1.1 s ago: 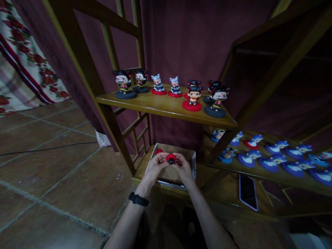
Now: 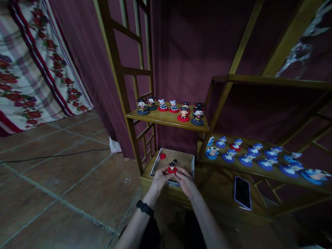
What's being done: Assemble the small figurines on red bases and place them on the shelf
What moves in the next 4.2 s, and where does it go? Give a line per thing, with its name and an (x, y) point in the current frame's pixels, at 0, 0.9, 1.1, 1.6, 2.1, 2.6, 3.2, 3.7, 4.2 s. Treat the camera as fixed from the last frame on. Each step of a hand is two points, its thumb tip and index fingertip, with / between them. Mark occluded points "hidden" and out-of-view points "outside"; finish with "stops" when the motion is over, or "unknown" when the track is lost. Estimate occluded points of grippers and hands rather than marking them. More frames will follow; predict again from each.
black-haired figurine on a red base: (172, 168) (175, 202) (175, 211) (168, 218) (169, 210) (171, 205) (167, 202) (163, 195) (163, 199)
left hand: (175, 174)/(174, 167) (183, 216)/(176, 200) (184, 225)/(176, 206) (177, 237)/(171, 212) (175, 221)/(173, 210) (172, 215)/(173, 200) (167, 213)/(170, 198) (171, 205)/(169, 194) (168, 212)/(169, 198)
right hand: (178, 173)/(177, 168) (186, 212)/(182, 204) (187, 222)/(183, 215) (179, 234)/(176, 221) (176, 219)/(175, 204) (174, 212)/(176, 204) (168, 209)/(170, 200) (174, 202)/(172, 194) (174, 207)/(173, 198)

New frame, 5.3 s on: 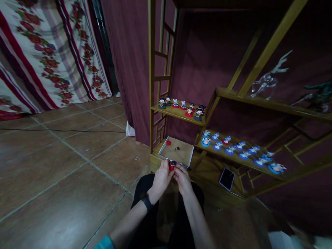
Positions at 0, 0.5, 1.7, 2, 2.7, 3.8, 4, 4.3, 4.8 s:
black-haired figurine on a red base: (172, 165) (175, 170) (174, 169) (173, 167) (173, 167) (172, 163) (168, 155) (169, 151) (171, 156)
left hand: (172, 171)/(172, 162) (175, 175)/(174, 165) (173, 174)/(175, 165) (174, 173)/(175, 166) (176, 172)/(173, 162) (176, 169)/(173, 163) (174, 161)/(169, 157) (173, 158)/(167, 153) (177, 161)/(168, 158)
right hand: (175, 168)/(175, 165) (176, 171)/(177, 169) (177, 172)/(178, 169) (177, 172)/(178, 170) (178, 169)/(177, 169) (180, 170)/(178, 167) (179, 178)/(177, 175) (183, 182)/(181, 178) (189, 187)/(188, 183)

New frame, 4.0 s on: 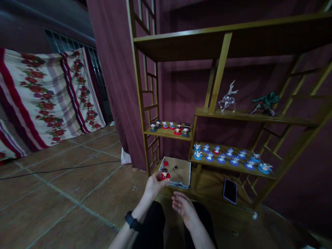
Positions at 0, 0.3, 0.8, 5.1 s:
black-haired figurine on a red base: (164, 174) (164, 170) (167, 174) (161, 129)
left hand: (170, 180)/(166, 177) (169, 177)/(162, 173) (173, 179)/(164, 177) (165, 131)/(158, 126)
right hand: (178, 197)/(176, 194) (182, 201)/(180, 197) (190, 206)/(188, 202) unknown

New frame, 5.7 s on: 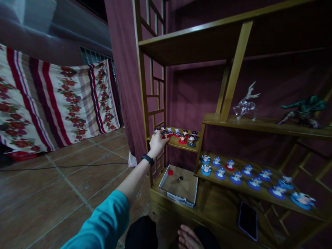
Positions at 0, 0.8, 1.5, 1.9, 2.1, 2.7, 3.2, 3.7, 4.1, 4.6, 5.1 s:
round red base: (170, 172) (170, 172) (170, 172) (170, 172) (170, 172) (171, 177) (172, 181) (170, 177) (170, 176) (174, 178) (175, 177)
left hand: (169, 139)/(163, 132) (168, 140)/(162, 133) (166, 171)/(166, 164) (167, 181)/(167, 176) (170, 178)/(169, 174) (166, 172)/(166, 171) (170, 177)/(170, 174) (168, 176)/(168, 172) (168, 175)/(168, 172) (172, 175)/(172, 173) (172, 173)/(173, 174)

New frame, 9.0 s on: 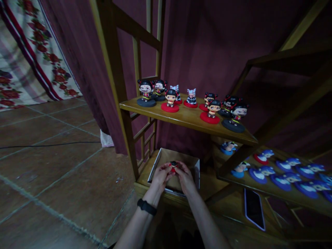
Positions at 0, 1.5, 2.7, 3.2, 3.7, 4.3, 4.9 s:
round red base: (173, 169) (172, 162) (172, 162) (172, 169) (172, 170) stops

